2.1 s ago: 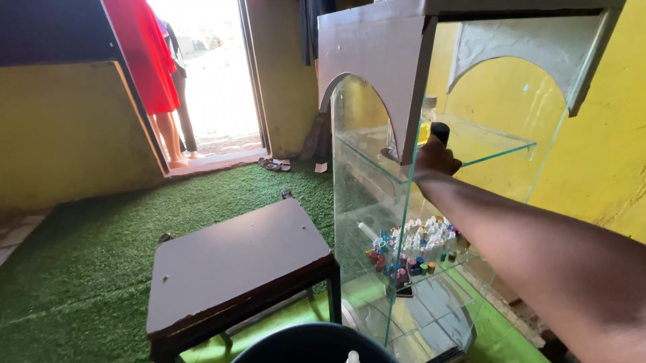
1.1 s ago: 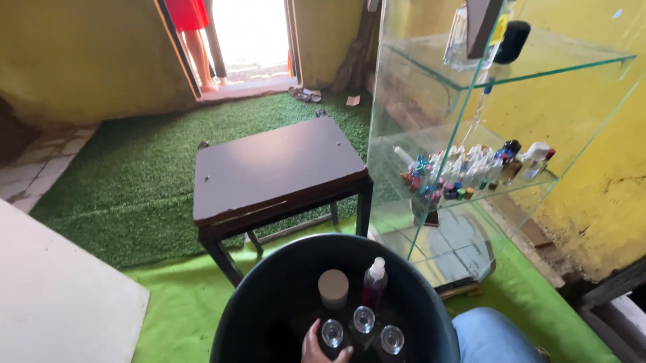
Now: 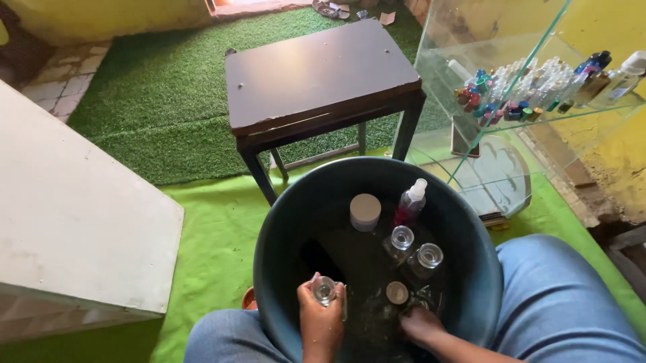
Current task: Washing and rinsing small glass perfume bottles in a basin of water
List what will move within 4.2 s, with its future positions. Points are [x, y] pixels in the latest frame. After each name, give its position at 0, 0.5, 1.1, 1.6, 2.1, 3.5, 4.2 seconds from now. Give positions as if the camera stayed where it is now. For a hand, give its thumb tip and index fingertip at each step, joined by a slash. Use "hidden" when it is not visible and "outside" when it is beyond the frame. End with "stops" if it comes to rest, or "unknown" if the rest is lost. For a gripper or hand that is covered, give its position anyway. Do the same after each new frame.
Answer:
clear glass perfume bottle with yellow label: [325, 297] [328, 298] [363, 305] [377, 330] [380, 331] [380, 320] [386, 294]
left hand: [341, 289]/[317, 284] [341, 294]/[318, 286] [382, 312]/[363, 285] [367, 283]/[358, 286] [361, 291]/[352, 294] [362, 297]/[378, 276] [350, 298]/[380, 295]
right hand: [403, 317]/[405, 331] [387, 331]/[388, 339] [364, 311]/[379, 343] [404, 334]/[378, 315] outside/[374, 328] outside/[398, 360] [394, 350]/[388, 332]

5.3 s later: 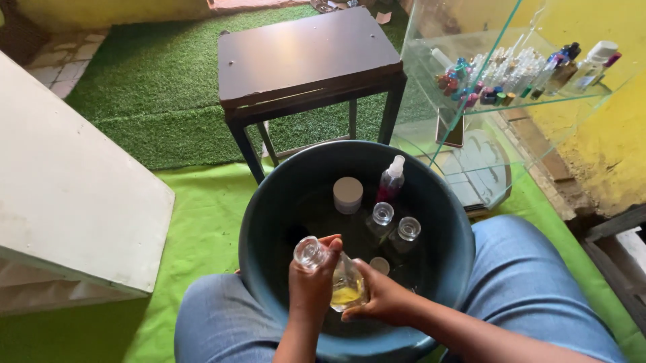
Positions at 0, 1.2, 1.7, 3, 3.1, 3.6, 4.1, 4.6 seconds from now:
clear glass perfume bottle with yellow label: [338, 279] [309, 268] [314, 267] [319, 268] stops
dark blue scrubbing brush: hidden [334, 260] [332, 257] [345, 259] [337, 257] [339, 287] [333, 248] [321, 250]
left hand: [340, 245]/[339, 244] [320, 280]/[303, 261] [313, 267]/[308, 259] [313, 262]/[313, 265] [315, 261]/[317, 265] [316, 261]/[315, 264] [322, 257]/[316, 259] [321, 263]/[322, 263]
right hand: [349, 322]/[340, 270] [337, 282]/[342, 260] [348, 274]/[340, 254] [373, 268]/[349, 255] [360, 266]/[338, 252] [369, 288]/[345, 286] [349, 256]/[335, 249] [344, 261]/[325, 249]

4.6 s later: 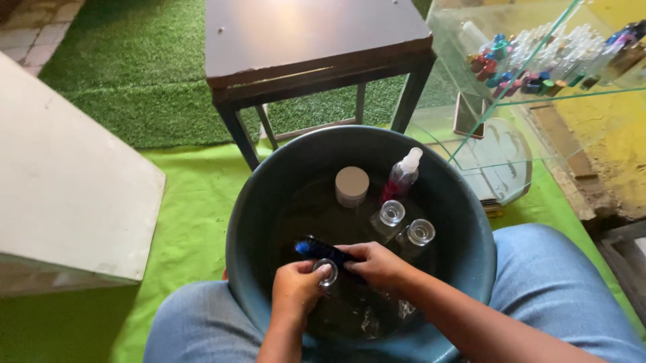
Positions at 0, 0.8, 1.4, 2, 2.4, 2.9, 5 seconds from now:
clear glass perfume bottle with yellow label: [325, 276] [327, 278] [326, 285] [327, 284] [323, 282] [317, 282] [309, 253]
dark blue scrubbing brush: [325, 254] [350, 272] [344, 269] [337, 261] [347, 278] [349, 300] [386, 283]
left hand: [325, 271]/[325, 270] [325, 270]/[321, 264] [326, 277]/[331, 266] [327, 271]/[332, 262] [320, 267]/[325, 258] [314, 261]/[306, 265] [317, 251]/[303, 242]
right hand: [350, 269]/[329, 253] [369, 282]/[353, 272] [359, 285]/[347, 266] [352, 278]/[340, 257] [361, 297]/[351, 285] [358, 323]/[352, 281] [319, 301]/[306, 283]

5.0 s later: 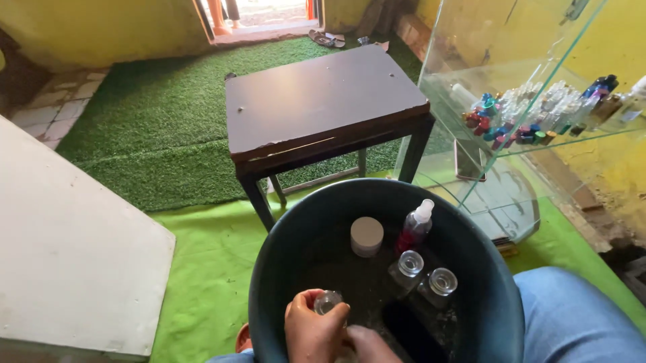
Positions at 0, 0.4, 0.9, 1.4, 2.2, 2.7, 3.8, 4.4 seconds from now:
clear glass perfume bottle with yellow label: [331, 311] [337, 305] [361, 331] [359, 338] [356, 327] [348, 323] [349, 325] [355, 329]
small clear bottle with white cap: hidden [395, 300] [416, 282] [406, 290] hidden hidden hidden hidden
left hand: [339, 307]/[324, 299] [347, 311]/[335, 300] [372, 337]/[361, 317] [357, 322]/[362, 321] [370, 335]/[350, 318] [345, 339]/[348, 326] [353, 325]/[343, 319] [347, 320]/[349, 324]
right hand: [345, 361]/[329, 342] [397, 314]/[385, 282] [411, 301]/[403, 252] [405, 307]/[390, 261] [370, 332]/[346, 299] outside/[380, 362] [365, 342]/[363, 342] [383, 328]/[351, 300]

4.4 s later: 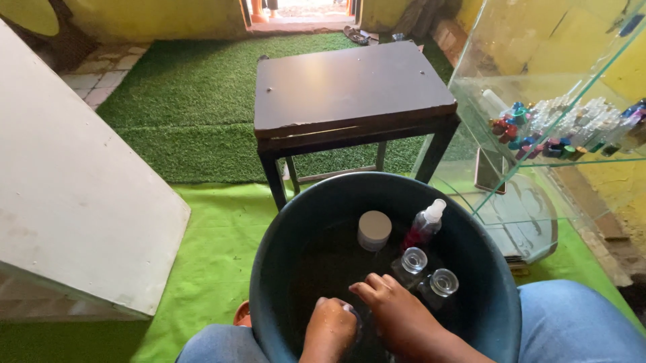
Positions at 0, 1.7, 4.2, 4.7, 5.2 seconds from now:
clear glass perfume bottle with yellow label: [352, 321] [348, 313] [330, 308] stops
left hand: [345, 311]/[347, 315] [356, 335]/[343, 309] [328, 318]/[326, 308] stops
right hand: [380, 322]/[352, 290] [473, 270]/[479, 260] unknown

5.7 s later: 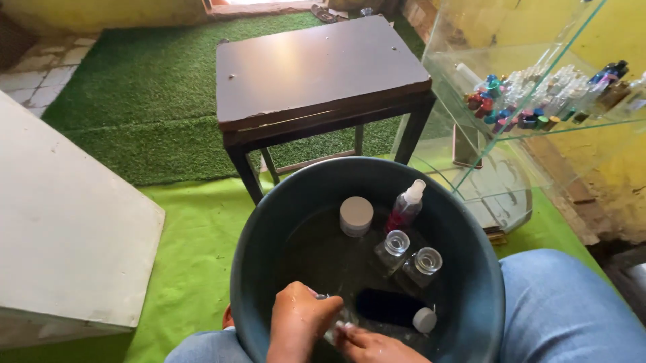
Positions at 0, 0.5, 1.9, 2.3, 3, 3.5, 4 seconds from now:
clear glass perfume bottle with yellow label: [331, 315] [351, 333] [321, 325] [324, 317] [341, 344] [343, 336] [356, 318]
left hand: [331, 307]/[318, 318] [352, 319]/[335, 315] [322, 319]/[314, 311] [321, 323]/[314, 320] [333, 328]/[332, 332] [356, 329]/[336, 325] [337, 282]/[345, 299]
right hand: [355, 350]/[344, 341] [365, 362]/[338, 299] [404, 329]/[409, 331] [344, 361]/outside [349, 340]/[344, 343] [364, 297]/[354, 296] [362, 351]/[346, 301]

